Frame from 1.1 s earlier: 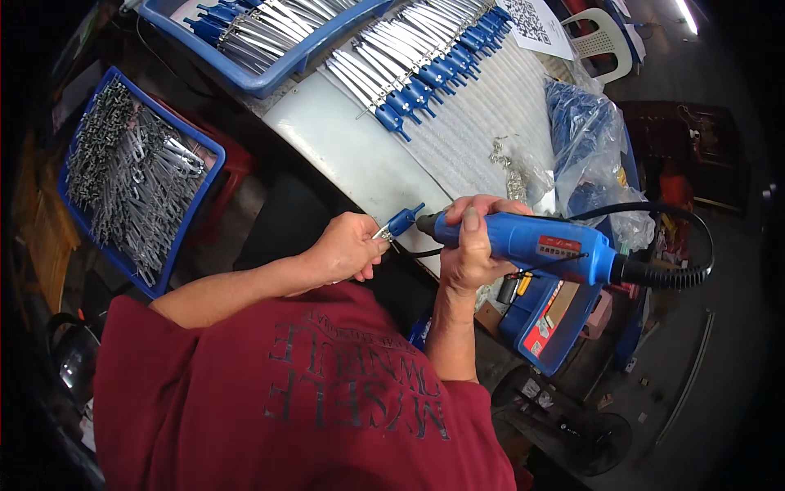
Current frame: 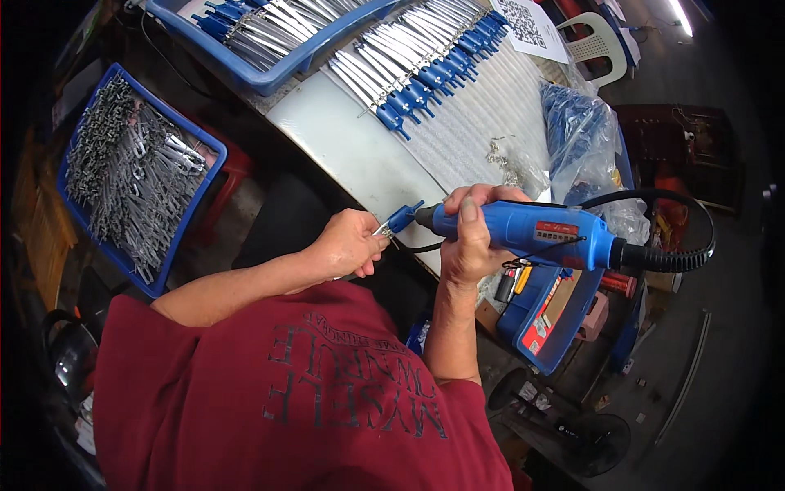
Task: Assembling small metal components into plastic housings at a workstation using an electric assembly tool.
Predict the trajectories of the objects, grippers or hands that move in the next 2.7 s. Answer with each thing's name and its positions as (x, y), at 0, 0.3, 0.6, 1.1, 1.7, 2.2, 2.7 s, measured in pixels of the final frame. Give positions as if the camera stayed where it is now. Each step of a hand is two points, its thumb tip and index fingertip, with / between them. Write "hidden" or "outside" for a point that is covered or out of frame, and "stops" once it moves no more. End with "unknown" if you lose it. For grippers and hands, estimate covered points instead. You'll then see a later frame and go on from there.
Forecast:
blue electric screwdriver: (530, 232) (528, 216) (529, 231) (547, 274) (541, 266) (541, 256) (541, 256)
metal tongs with blue plastic housing: (386, 228) (387, 230) (386, 223) (385, 81) outside hidden hidden
left hand: (387, 239)/(382, 250) (387, 240)/(382, 251) (389, 235)/(383, 245) (396, 91)/(384, 104) outside outside outside
right hand: (468, 202)/(510, 184) (450, 189)/(494, 172) (462, 203)/(509, 180) (520, 252)/(548, 237) (516, 252)/(542, 232) (517, 247)/(540, 226) (515, 244)/(538, 225)

